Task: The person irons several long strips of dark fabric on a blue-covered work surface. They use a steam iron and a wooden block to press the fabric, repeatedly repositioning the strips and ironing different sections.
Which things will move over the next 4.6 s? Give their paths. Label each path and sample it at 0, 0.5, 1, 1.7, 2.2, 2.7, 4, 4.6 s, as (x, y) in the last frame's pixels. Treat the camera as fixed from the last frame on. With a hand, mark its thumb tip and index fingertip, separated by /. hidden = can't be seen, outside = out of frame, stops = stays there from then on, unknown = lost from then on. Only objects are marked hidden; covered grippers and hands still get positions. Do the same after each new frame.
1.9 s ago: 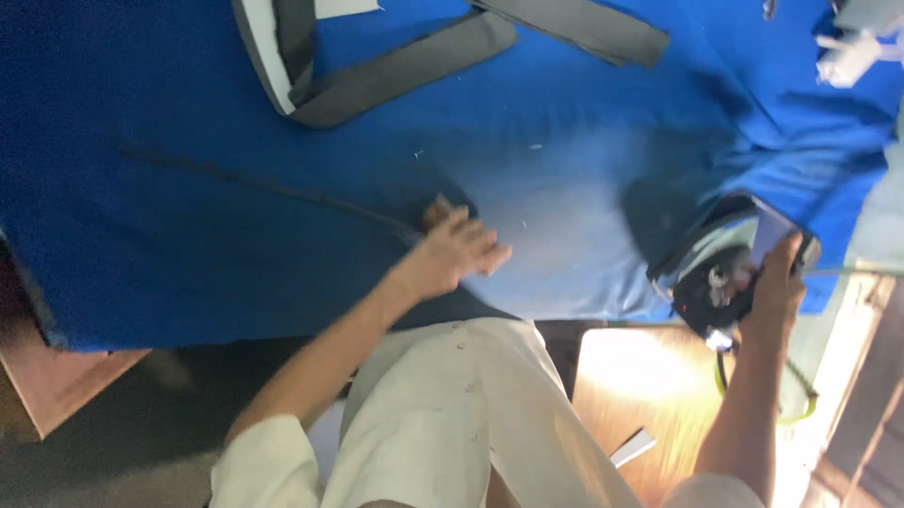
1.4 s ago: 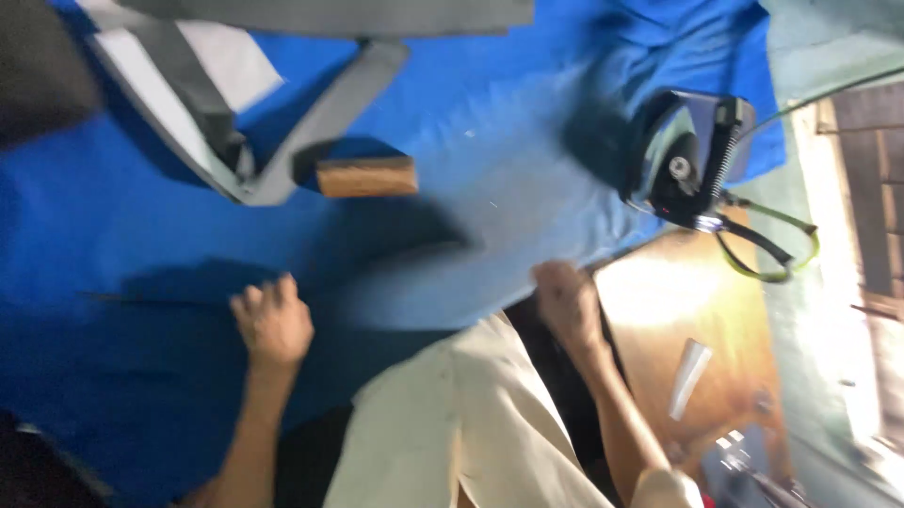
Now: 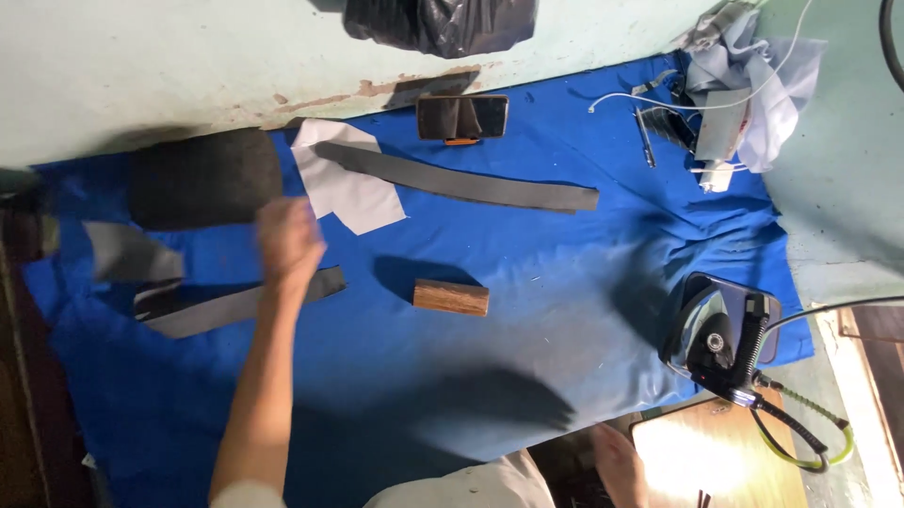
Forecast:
steam iron: (718, 339) (718, 339) (718, 339) (718, 339) (718, 339) (722, 345) (533, 328) (515, 348)
curved dark grey fabric strip: (455, 183) (470, 196) (468, 372) (401, 399) (407, 390) (418, 386) (406, 395) (398, 404)
left hand: (298, 217)/(306, 200) (379, 210)/(377, 214) (469, 418)/(483, 403) (333, 410)/(317, 394) (537, 358)/(528, 368) (538, 359)/(534, 373) (522, 390)/(529, 373) (510, 403)/(513, 389)
right hand: (597, 436)/(599, 431) (550, 436)/(550, 425) (497, 438)/(491, 412) (523, 363)/(536, 368) (707, 356)/(718, 353) (745, 302)/(733, 327) (503, 335)/(520, 323) (485, 365)/(505, 347)

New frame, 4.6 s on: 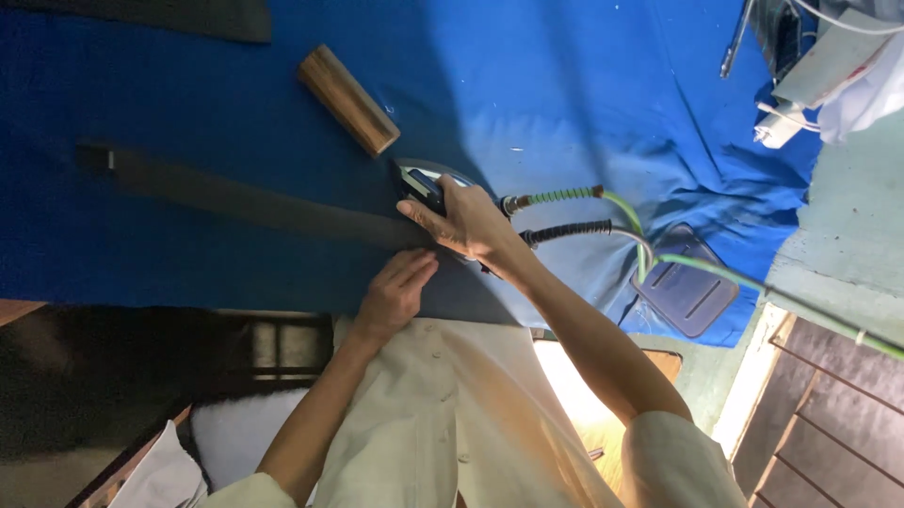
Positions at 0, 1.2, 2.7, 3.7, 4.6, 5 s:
steam iron: (449, 209) (388, 232) (349, 208) (326, 213) (329, 210) (345, 213)
left hand: (420, 270)/(431, 257) (105, 132)/(102, 139) (120, 109)/(109, 121) stops
right hand: (402, 209)/(439, 205) (337, 270)/(380, 255) (293, 233)/(342, 234) (270, 248)/(341, 235) (291, 242)/(337, 207) (294, 234)/(351, 242)

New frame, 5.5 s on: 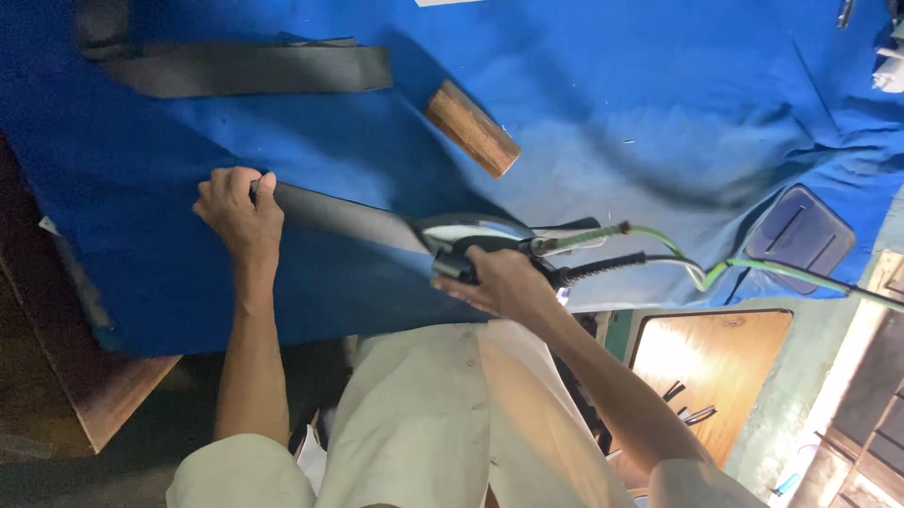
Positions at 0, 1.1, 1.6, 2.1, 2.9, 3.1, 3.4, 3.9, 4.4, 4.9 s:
steam iron: (480, 248) (427, 246) (421, 209) (414, 253) (492, 248) (481, 223) (449, 236) (447, 261) (464, 279) (396, 209)
curved dark grey fabric strip: (403, 234) (353, 214) (349, 214) (364, 213) (415, 231) (415, 233) (380, 221) (391, 220) (413, 228) (348, 211)
left hand: (271, 174)/(260, 186) (269, 163)/(260, 170) (268, 167)/(261, 175) (268, 164)/(259, 175) (272, 166)/(259, 173) (273, 163)/(262, 172) (281, 150)/(264, 161) (279, 147)/(263, 157) (280, 154)/(258, 157) (283, 157)/(260, 161)
right hand: (444, 282)/(480, 270) (373, 285)/(421, 279) (366, 238)/(412, 230) (358, 281)/(403, 283) (450, 256)/(484, 266) (434, 229)/(469, 241) (407, 262)/(442, 262) (397, 294)/(446, 298) (423, 304)/(463, 300) (345, 216)/(395, 226)

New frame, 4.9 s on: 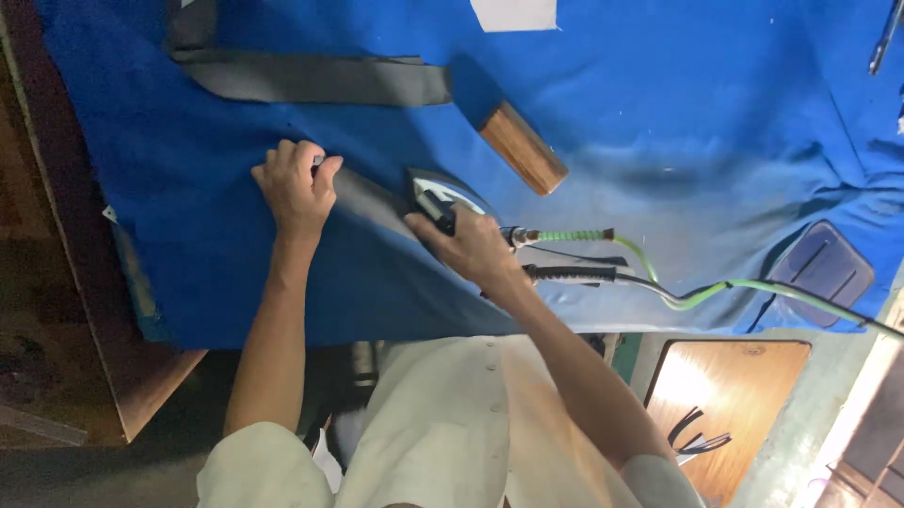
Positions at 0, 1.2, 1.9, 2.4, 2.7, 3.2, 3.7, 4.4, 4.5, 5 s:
steam iron: (455, 216) (443, 262) (545, 249) (605, 324) (704, 320) (679, 258) (670, 256) (646, 259) (644, 259) (638, 264)
wooden block: (523, 148) (478, 167) (423, 215) (519, 236) (553, 259) (553, 180) stops
curved dark grey fabric strip: (395, 214) (468, 236) (468, 236) (468, 236) (468, 236) (488, 239) (483, 241) (497, 249) stops
left hand: (344, 158)/(319, 160) (479, 195)/(522, 160) (444, 242)/(462, 207) (532, 266)/(557, 229) (561, 285)/(596, 261) (597, 289)/(603, 268) (594, 285)/(593, 281) (557, 279)/(551, 286) (565, 273)/(560, 283) (554, 264)/(557, 274)
right hand: (410, 218)/(449, 232) (389, 281)/(417, 292) (509, 264)/(531, 277) (587, 341)/(592, 342) (675, 320)/(683, 333) (654, 277)/(673, 275) (647, 259)/(659, 268) (617, 285)/(638, 277) (618, 286)/(637, 277) (612, 280)/(636, 281)

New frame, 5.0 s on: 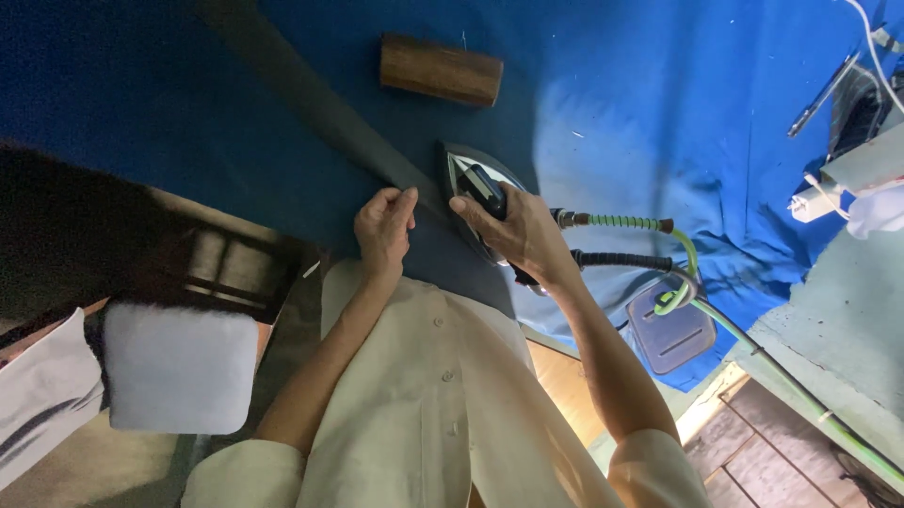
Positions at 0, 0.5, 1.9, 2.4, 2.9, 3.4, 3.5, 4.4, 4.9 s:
steam iron: (490, 200) (460, 186) (365, 149) (379, 135) (330, 101) (336, 99) (329, 94) (381, 89) (370, 60)
curved dark grey fabric strip: (346, 130) (341, 124) (311, 98) (319, 104) (310, 94) (302, 87) (298, 85) (293, 94) (296, 96)
left hand: (414, 190)/(414, 205) (399, 182)/(388, 185) (347, 143)/(346, 150) (362, 159)/(364, 169) (340, 135)/(346, 153) (328, 136)/(321, 127) (325, 133)/(318, 127) (326, 119)/(323, 146) (331, 130)/(329, 149)
right hand: (453, 203)/(485, 226) (425, 217)/(470, 228) (373, 200)/(426, 210) (396, 172)/(440, 198) (359, 178)/(411, 201) (352, 186)/(408, 201) (348, 186)/(401, 200) (377, 169)/(416, 210) (396, 149)/(410, 199)

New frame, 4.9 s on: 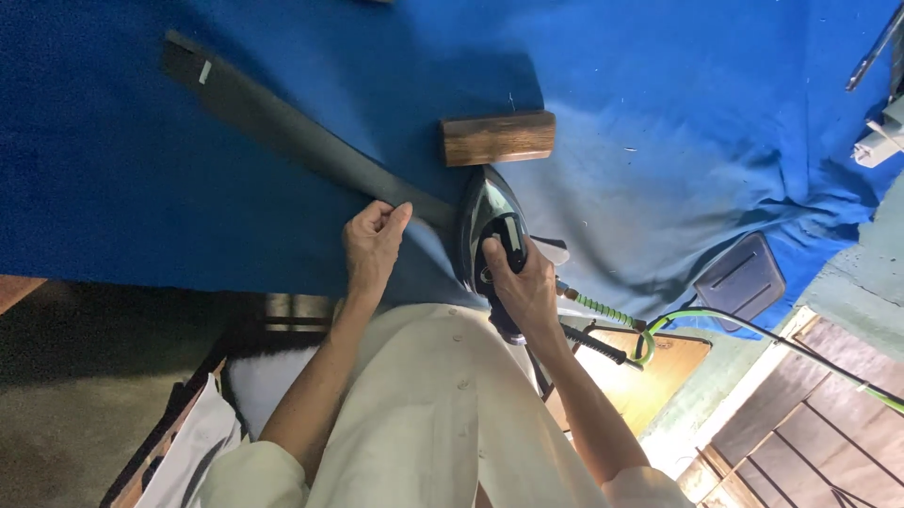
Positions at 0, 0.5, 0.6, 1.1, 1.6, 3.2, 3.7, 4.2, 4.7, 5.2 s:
steam iron: (494, 240) (465, 241) (464, 244) (483, 266) (597, 337) (764, 301) (764, 301) (764, 301) (746, 303) (735, 309)
wooden block: (497, 138) (497, 138) (497, 138) (509, 146) (516, 240) hidden hidden (484, 173) (441, 23) (441, 23)
curved dark grey fabric strip: (353, 169) (364, 172) (363, 162) (388, 188) (388, 188) (388, 188) (388, 188) (388, 188) (412, 204) (426, 213)
left hand: (406, 210)/(407, 227) (390, 202)/(382, 208) (412, 183)/(403, 190) (517, 176)/(563, 135) (530, 265)/(567, 251) unknown
right hand: (481, 236)/(497, 267) (427, 266)/(463, 263) (423, 263)/(456, 263) (430, 285)/(460, 290) (564, 357)/(571, 354) unknown

